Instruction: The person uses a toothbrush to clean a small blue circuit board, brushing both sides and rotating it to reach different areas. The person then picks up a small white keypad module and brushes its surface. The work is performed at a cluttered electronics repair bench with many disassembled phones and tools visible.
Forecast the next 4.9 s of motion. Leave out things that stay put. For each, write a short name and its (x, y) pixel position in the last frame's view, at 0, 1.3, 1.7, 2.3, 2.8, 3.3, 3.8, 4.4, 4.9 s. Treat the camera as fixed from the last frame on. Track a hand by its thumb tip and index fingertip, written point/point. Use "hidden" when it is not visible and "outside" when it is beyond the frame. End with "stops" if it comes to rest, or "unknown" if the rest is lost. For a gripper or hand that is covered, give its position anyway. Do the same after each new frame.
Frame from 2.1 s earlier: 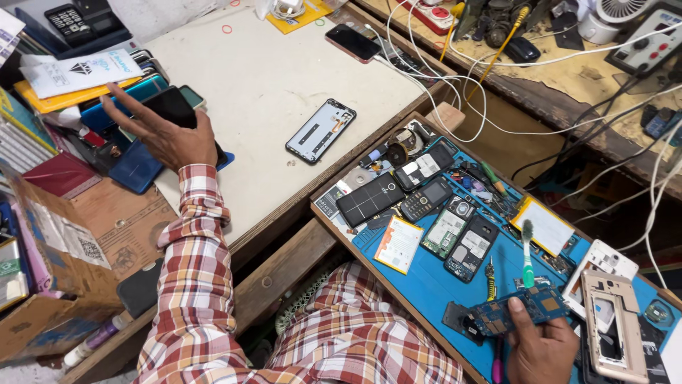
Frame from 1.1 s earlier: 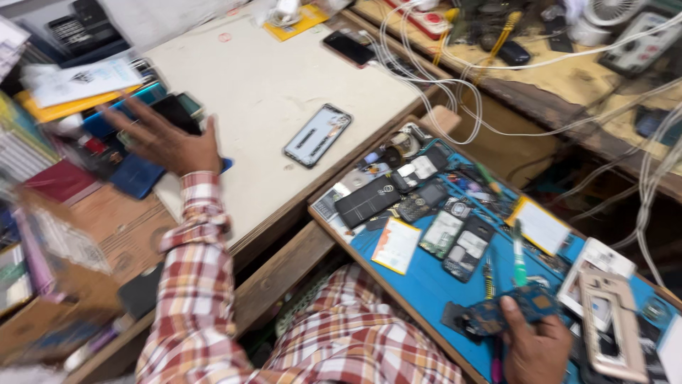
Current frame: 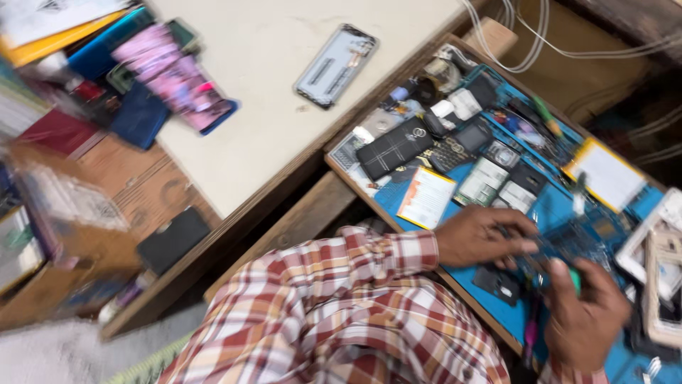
green and white toothbrush: (576, 240) (598, 277) (598, 253) (593, 256) (593, 254) (593, 253) (592, 253) (592, 252) (600, 247)
left hand: (526, 248)/(535, 237) (534, 269)/(545, 238) (535, 264)/(549, 232) (536, 263)/(552, 229) (537, 264)/(551, 231) (535, 265)/(547, 233) (535, 263)/(547, 233) (536, 265)/(546, 233) (537, 269)/(545, 239)
right hand: (554, 264)/(556, 267) (586, 264)/(575, 271) (586, 266)/(570, 267) (581, 272)/(571, 265) (580, 271)/(571, 263) (579, 269)/(572, 263) (577, 270)/(569, 264) (577, 270)/(571, 264) (589, 269)/(574, 260)

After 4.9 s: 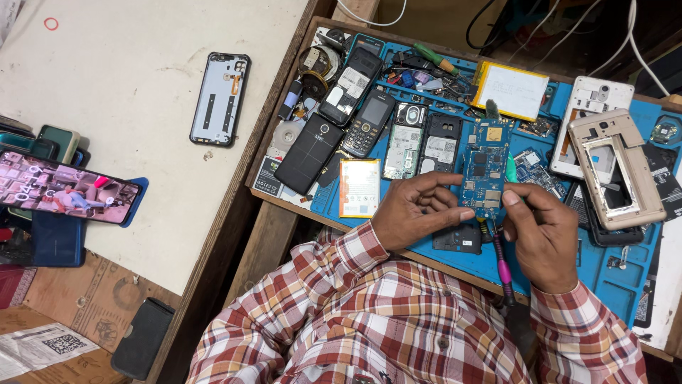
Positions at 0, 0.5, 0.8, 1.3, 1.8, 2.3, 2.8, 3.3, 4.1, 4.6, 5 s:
small blue circuit board: (486, 166) (488, 166) (488, 167) (489, 169) (484, 174) (473, 171) (493, 174) (494, 179) (489, 172) (498, 182) (492, 193)
green and white toothbrush: (510, 171) (513, 172) (511, 174) (509, 180) (504, 181) (495, 181) (509, 164) (529, 153) (546, 149) (559, 149) (554, 149)
left hand: (464, 217)/(464, 182) (464, 223)/(464, 178) (461, 214)/(463, 179) (463, 221)/(468, 174) (460, 219)/(468, 183) (449, 209)/(452, 175) (453, 217)/(459, 182) (440, 185)/(450, 157) (434, 179)/(441, 154) (445, 198)/(454, 167) (460, 217)/(470, 188)
right hand: (508, 196)/(496, 191) (502, 198)/(499, 194) (501, 199)/(497, 196) (505, 196)/(498, 200) (504, 196)/(493, 204) (488, 202)/(483, 203) (515, 191)/(505, 192) (551, 180)/(529, 190) (565, 181)/(543, 180) (566, 181)/(552, 177) (553, 180)/(541, 178)

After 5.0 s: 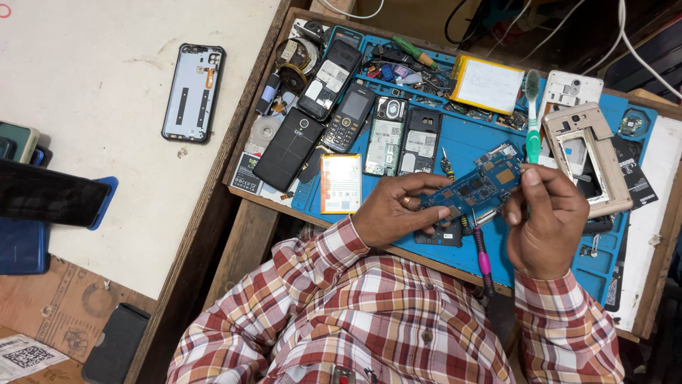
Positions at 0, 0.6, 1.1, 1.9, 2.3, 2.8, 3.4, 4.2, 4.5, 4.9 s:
small blue circuit board: (473, 187) (475, 192) (472, 189) (470, 196) (466, 190) (467, 195) (466, 194) (464, 179) (462, 199) (471, 204)
green and white toothbrush: (533, 143) (525, 146) (518, 148) (515, 147) (519, 146) (521, 150) (524, 149) (520, 149) (527, 143) (529, 144)
left hand: (442, 211)/(452, 182) (446, 224)/(454, 201) (442, 220)/(448, 191) (451, 234)/(456, 197) (451, 218)/(449, 172) (450, 218)/(452, 177) (448, 219)/(449, 179) (438, 205)/(450, 169) (429, 189)/(458, 213) (439, 199)/(468, 216)
right hand: (532, 174)/(520, 172) (524, 174)/(515, 175) (518, 177)/(507, 174) (509, 186)/(502, 171) (524, 183)/(510, 172) (523, 179)/(511, 181) (520, 180)/(511, 177) (528, 180)/(507, 173) (516, 181)/(510, 168) (516, 183)/(511, 171)

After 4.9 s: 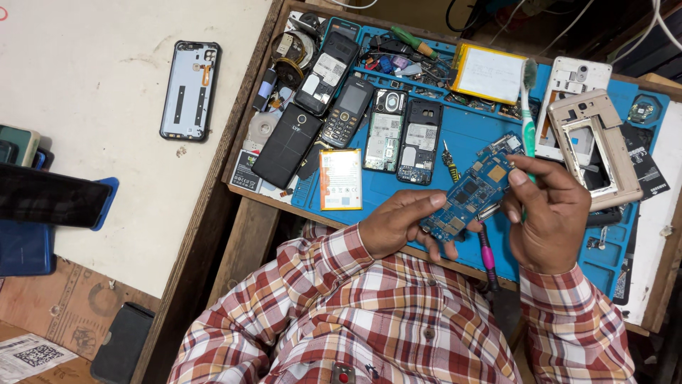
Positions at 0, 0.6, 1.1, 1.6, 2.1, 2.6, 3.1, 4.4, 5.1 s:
small blue circuit board: (470, 196) (470, 197) (471, 200) (471, 197) (472, 192) (465, 181) (451, 190) (471, 200) (474, 205)
green and white toothbrush: (529, 133) (521, 138) (507, 143) (509, 142) (505, 144) (483, 161) (477, 171) (485, 149) (487, 149)
left hand: (437, 192)/(468, 209) (439, 193)/(471, 206) (443, 198)/(477, 204) (440, 198)/(473, 205) (443, 201)/(465, 195) (434, 191)/(453, 185) (437, 176)/(437, 170) (452, 208)/(460, 189) (455, 214)/(464, 197)
right hand: (516, 174)/(511, 162) (516, 174)/(509, 163) (507, 178)/(498, 171) (507, 177)/(501, 170) (505, 179)/(497, 175) (483, 192)/(479, 187) (468, 198)/(468, 197) (476, 195)/(477, 185) (470, 199)/(474, 191)

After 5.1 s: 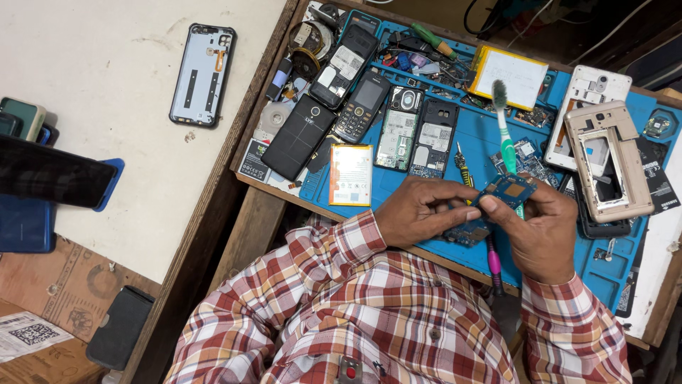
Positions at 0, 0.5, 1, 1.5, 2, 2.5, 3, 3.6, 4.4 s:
small blue circuit board: (490, 208) (474, 163) (488, 153) (489, 151) (489, 150) (489, 153) (488, 153) (487, 155) (487, 159)
green and white toothbrush: (508, 153) (499, 166) (511, 162) (508, 165) (508, 164) (508, 166) (507, 166) (506, 167) (505, 172)
left hand: (471, 216)/(481, 200) (449, 168)/(462, 155) (458, 184)/(467, 164) (455, 181)/(465, 161) (454, 181)/(463, 160) (455, 182)/(463, 162) (456, 181)/(464, 164) (457, 182)/(465, 170) (458, 181)/(464, 175)
right hand: (487, 202)/(491, 195) (490, 195)/(484, 193) (507, 184)/(498, 180) (505, 188)/(496, 181) (498, 189)/(494, 180) (493, 194)/(491, 182) (492, 194)/(490, 182) (491, 196)/(487, 184) (490, 197)/(488, 192)

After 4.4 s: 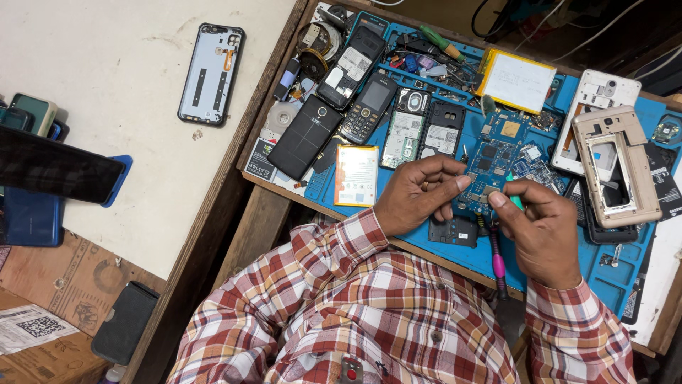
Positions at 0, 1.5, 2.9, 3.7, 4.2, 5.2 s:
small blue circuit board: (491, 162) (493, 163) (495, 166) (496, 174) (450, 150) (446, 149)
green and white toothbrush: (509, 175) (509, 177) (515, 194) (504, 169) (504, 156) (485, 168)
left hand: (463, 183)/(468, 177) (462, 184)/(468, 178) (466, 187)/(470, 182) (468, 196)/(476, 187) (435, 155)/(431, 163) (417, 133)/(446, 114)
right hand: (494, 199)/(493, 195) (500, 195)/(493, 197) (498, 195)/(494, 200) (497, 193)/(491, 209) (508, 186)/(526, 144) (488, 194)/(493, 168)

